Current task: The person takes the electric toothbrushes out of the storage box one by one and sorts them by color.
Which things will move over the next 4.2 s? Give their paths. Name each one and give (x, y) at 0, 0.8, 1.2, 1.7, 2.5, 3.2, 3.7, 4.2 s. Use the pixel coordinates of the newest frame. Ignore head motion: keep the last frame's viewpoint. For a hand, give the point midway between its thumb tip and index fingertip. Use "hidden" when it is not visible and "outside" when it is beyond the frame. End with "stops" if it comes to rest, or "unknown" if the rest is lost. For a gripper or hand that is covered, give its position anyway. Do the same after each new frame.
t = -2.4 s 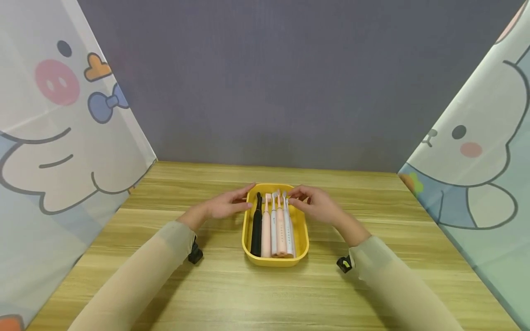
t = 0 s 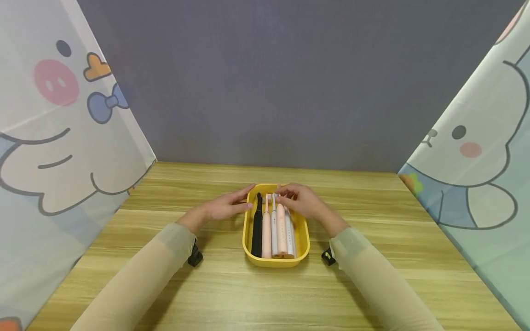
pink electric toothbrush with narrow head: (281, 221) (283, 206) (283, 203) (282, 209) (284, 214) stops
right hand: (275, 199) (280, 181) (281, 179) (281, 186) (282, 195) (285, 202) (283, 208) (281, 221)

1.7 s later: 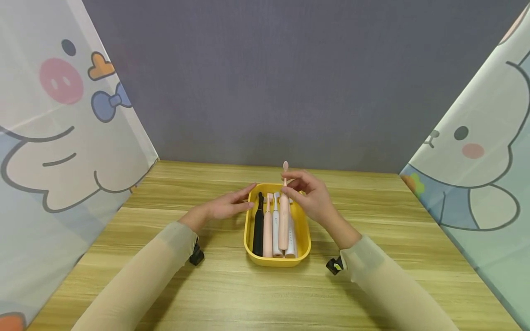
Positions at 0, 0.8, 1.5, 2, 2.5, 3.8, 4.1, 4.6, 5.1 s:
pink electric toothbrush with narrow head: (284, 208) (285, 214) (285, 217) (286, 218) (285, 218) (319, 184) (334, 181) (343, 180) (339, 178)
right hand: (283, 185) (284, 194) (287, 201) (285, 208) (283, 220) (316, 191) (331, 187) (342, 184) (338, 180)

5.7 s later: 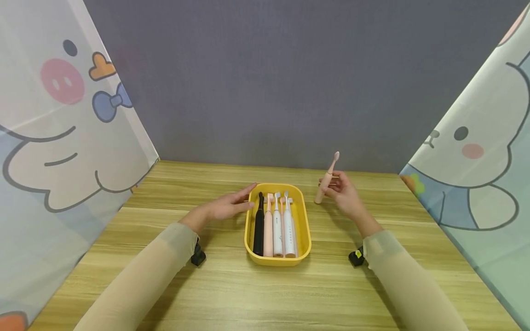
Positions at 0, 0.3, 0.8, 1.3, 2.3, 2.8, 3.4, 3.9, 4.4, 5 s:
right hand: (327, 182) (326, 182) (325, 181) (324, 180) (323, 179) (323, 180) (332, 184) (331, 193) (315, 191) (280, 192)

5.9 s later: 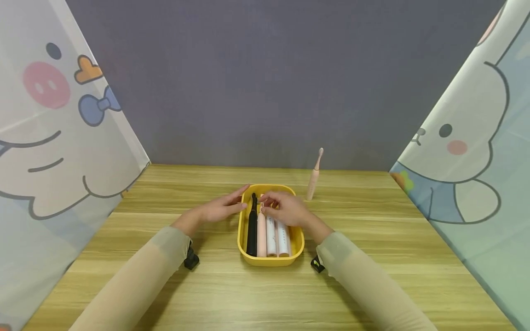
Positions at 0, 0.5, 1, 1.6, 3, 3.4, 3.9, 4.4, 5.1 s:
pink electric toothbrush with wide head: (262, 227) (262, 227) (262, 226) (261, 225) (263, 217) (263, 211) (263, 209) (263, 207) (263, 214)
right hand: (259, 208) (257, 210) (257, 210) (256, 209) (261, 200) (260, 196) (262, 196) (261, 195) (259, 203)

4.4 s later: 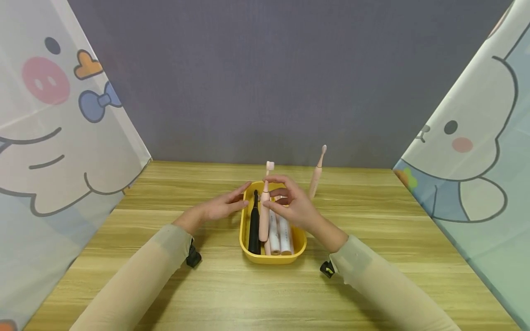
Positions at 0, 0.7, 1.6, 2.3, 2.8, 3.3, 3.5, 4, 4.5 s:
pink electric toothbrush with wide head: (265, 205) (265, 212) (267, 219) (266, 220) (266, 221) (272, 213) (280, 204) (308, 184) (326, 182)
right hand: (263, 193) (261, 201) (263, 217) (262, 223) (262, 225) (270, 216) (279, 207) (305, 186) (326, 184)

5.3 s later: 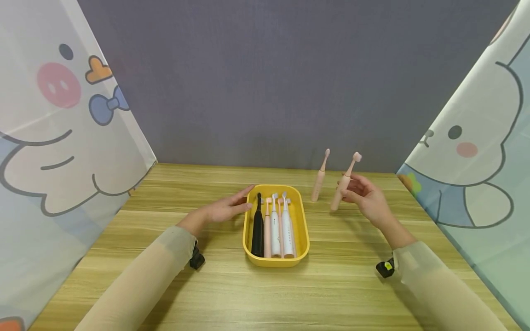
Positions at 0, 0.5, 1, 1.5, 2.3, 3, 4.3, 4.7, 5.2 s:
pink electric toothbrush with wide head: (344, 184) (341, 182) (335, 178) (329, 178) stops
right hand: (344, 184) (342, 180) (338, 177) (331, 176) (330, 178) (330, 178) (331, 192) (315, 190) (295, 186)

